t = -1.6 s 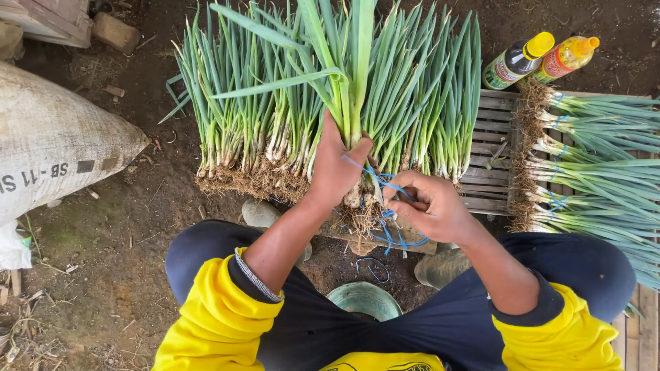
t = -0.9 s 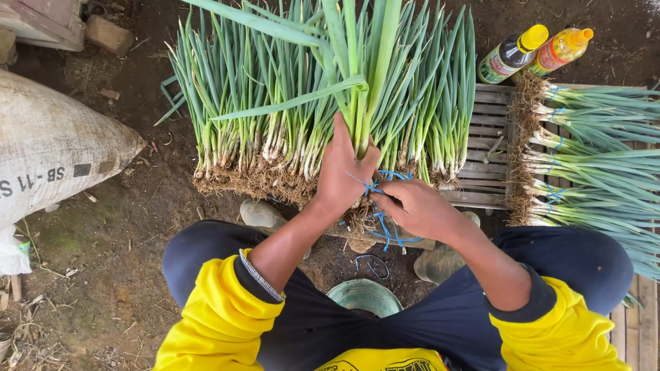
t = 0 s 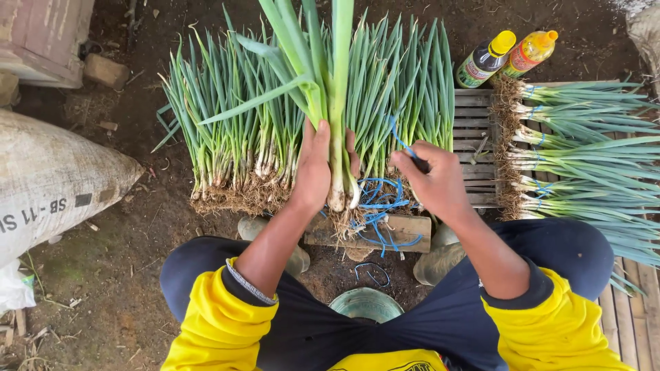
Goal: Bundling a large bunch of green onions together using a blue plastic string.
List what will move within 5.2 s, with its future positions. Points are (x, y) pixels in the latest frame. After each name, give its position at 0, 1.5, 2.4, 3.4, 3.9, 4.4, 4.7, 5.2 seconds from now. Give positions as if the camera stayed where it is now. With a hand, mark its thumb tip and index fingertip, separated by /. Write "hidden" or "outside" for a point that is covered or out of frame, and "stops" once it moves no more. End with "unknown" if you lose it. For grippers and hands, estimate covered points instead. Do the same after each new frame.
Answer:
bunch of green onions: (330, 108) (354, 153) (333, 145) (309, 145) (319, 151) (314, 143) (305, 138) (388, 159)
blue plastic string: (400, 139) (381, 176) (354, 170) (386, 122) (367, 153) (349, 183) (338, 193) hidden
left hand: (323, 121)/(342, 116) (298, 145)/(295, 147) (375, 162)/(325, 152) (330, 162)/(336, 157) (336, 169)/(341, 166) (332, 168)/(343, 168) (339, 162)/(330, 161) (388, 224)/(388, 200)
right hand: (396, 157)/(396, 166) (346, 215)/(366, 193) (356, 207)/(358, 194) (384, 164)/(393, 152) (360, 189)/(367, 181) (351, 214)/(356, 186) (345, 231)/(345, 193) (375, 176)/(396, 170)

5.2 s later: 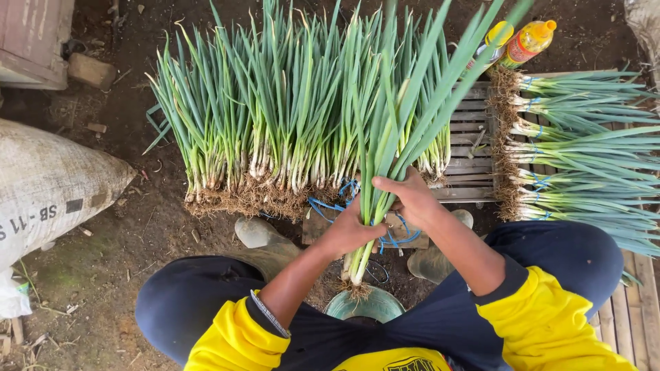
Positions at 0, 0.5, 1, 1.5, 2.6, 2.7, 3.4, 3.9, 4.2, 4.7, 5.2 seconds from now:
bunch of green onions: (384, 160) (379, 154) (385, 155) (361, 150) (346, 153) (346, 153) (345, 157) (314, 145) (270, 140) (205, 138) (284, 140)
blue plastic string: hidden hidden hidden (399, 166) (363, 172) (361, 170) (358, 176) (358, 211) (359, 222) (388, 137) (368, 206)
single green onion leaf: hidden hidden hidden hidden (389, 114) (386, 115) (384, 118) (404, 217) (444, 238) (390, 132) (310, 297)
left hand: (385, 227)/(385, 202) (373, 220)/(365, 173) (384, 215)/(361, 179) (367, 208)/(344, 165) (344, 179)/(336, 157) (347, 178)/(335, 156) (348, 180)/(349, 167) (330, 167)/(318, 154) (285, 152)/(267, 149) (217, 153)/(207, 136) (278, 165)/(282, 144)
right hand: (371, 178)/(392, 170) (377, 169)/(379, 153) (383, 174)/(378, 154) (373, 176)/(379, 148) (364, 186)/(367, 185) (362, 186)/(366, 185) (358, 191)/(367, 196) (358, 202)/(357, 196) (360, 216)/(359, 212) (378, 181)/(380, 186) (358, 199)/(354, 192)

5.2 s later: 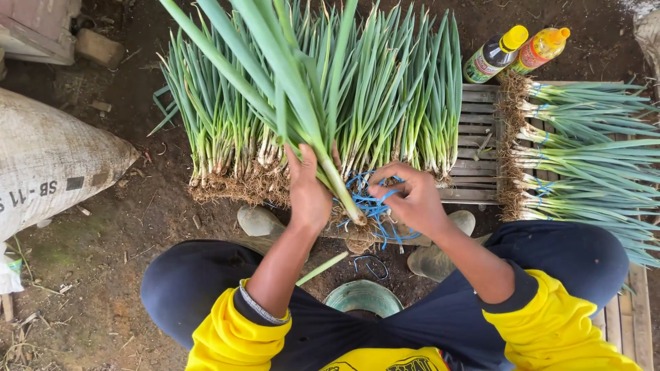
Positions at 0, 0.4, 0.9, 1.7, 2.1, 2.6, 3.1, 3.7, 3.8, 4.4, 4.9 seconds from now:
bunch of green onions: (304, 124) (332, 135) (324, 146) (338, 154) (331, 153) (268, 139) (220, 137) (267, 133) (267, 133) (234, 125) (290, 120)
blue plastic string: (384, 196) (372, 202) (374, 200) (377, 202) (378, 202) (412, 127) (387, 157) (374, 202) (375, 204) (352, 240) (371, 263)
left hand: (298, 148)/(301, 128) (337, 162)/(322, 141) (338, 163)/(329, 144) (350, 171)/(350, 159) (352, 174)/(357, 165) (299, 153)/(289, 130) (254, 142)/(239, 130) (294, 142)/(280, 132) (298, 136)/(268, 142) (257, 133)/(240, 125) (312, 137)/(295, 118)
right hand: (374, 188)/(370, 181) (360, 205)/(358, 186) (364, 199)/(365, 183) (367, 190)/(366, 188) (379, 181)/(374, 179) (414, 158)/(403, 156) (396, 176)/(387, 188) (372, 208)/(369, 202) (371, 208)/(369, 205) (367, 248)/(355, 248) (378, 261)/(365, 262)

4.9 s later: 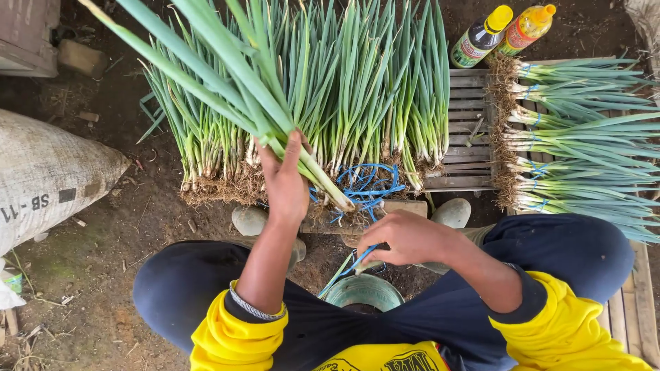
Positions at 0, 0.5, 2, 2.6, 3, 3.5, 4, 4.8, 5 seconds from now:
bunch of green onions: (268, 118) (304, 134) (218, 132) (182, 140) (270, 135) (299, 134) (327, 129) (327, 127) (334, 128)
blue plastic string: (361, 258) (354, 215) (411, 237) (369, 194) (366, 207) (370, 199) (391, 204) (368, 215) (370, 213)
left hand: (291, 135)/(273, 116) (338, 149)/(297, 123) (238, 131)/(237, 125) (205, 138)/(204, 132) (301, 138)/(281, 134) (330, 170)/(287, 131) (323, 168)/(300, 127) (335, 162)/(315, 147) (351, 174)/(327, 138)
right hand: (368, 256)/(355, 257) (366, 210)/(353, 196) (407, 197)/(407, 209) (381, 196)/(377, 200) (349, 211)/(347, 178) (357, 207)/(350, 194) (369, 203)/(357, 192) (355, 206)/(352, 189) (352, 206)/(354, 192)

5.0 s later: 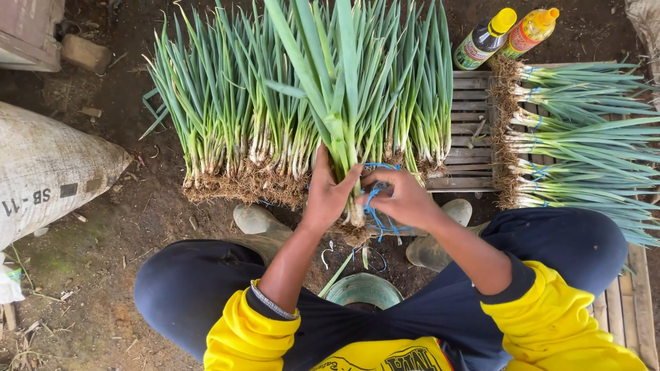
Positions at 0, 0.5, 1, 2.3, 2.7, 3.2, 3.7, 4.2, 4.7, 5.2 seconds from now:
bunch of green onions: (338, 124) (369, 141) (376, 142) (233, 82) (217, 79) (239, 82) (295, 99) (320, 106) (333, 110) (313, 104)
blue plastic string: (372, 208) (385, 179) hidden hidden hidden hidden hidden hidden hidden (365, 162)
small bunch of green onions: hidden hidden hidden (359, 116) (360, 116) (368, 113) (379, 89) (353, 116) (355, 125) (338, 121)
left hand: (354, 169)/(330, 133) (376, 197)/(357, 161) (378, 195)/(355, 153) (271, 89)/(268, 89) (257, 88)/(251, 85) (288, 105)/(285, 102) (334, 134)/(332, 133) (346, 135)/(338, 132) (356, 148)/(349, 141) (334, 122)/(324, 121)
right hand: (355, 201)/(357, 188) (385, 152)/(380, 149) (397, 157)/(391, 160) (351, 171)/(358, 162) (345, 162)/(360, 159) (357, 148)/(372, 143) (369, 160)/(372, 147) (350, 183)/(362, 165) (369, 154)/(369, 154) (380, 176)/(378, 182)

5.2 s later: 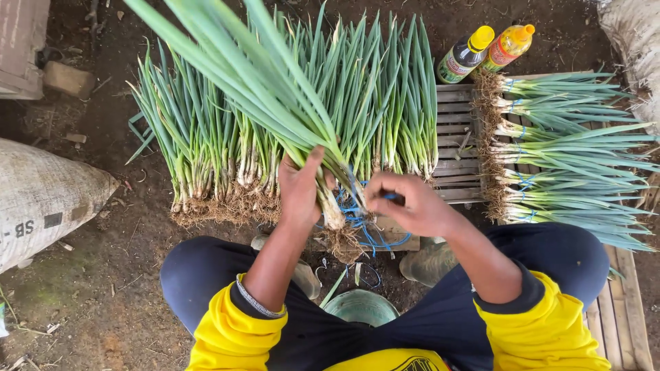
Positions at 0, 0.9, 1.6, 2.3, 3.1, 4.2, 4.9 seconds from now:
bunch of green onions: (299, 129) (323, 148) (335, 147) (321, 149) (248, 146) (321, 154) (318, 151)
blue plastic string: (353, 185) (389, 201) (379, 203) (383, 204) (419, 152) hidden hidden
small bunch of green onions: (325, 144) (344, 159) (359, 157) (345, 158) (273, 141) (343, 160) (340, 161)
left hand: (320, 146)/(312, 144) (338, 172)/(349, 149) (352, 184)/(343, 165) (344, 175)/(334, 161) (283, 155)/(277, 159) (347, 181)/(329, 163) (340, 178)/(322, 155)
right hand: (368, 199)/(367, 204) (366, 202)/(368, 185) (370, 189)/(372, 185) (379, 179)/(375, 178) (440, 132)/(446, 129) (365, 192)/(363, 191) (366, 189)/(360, 190)

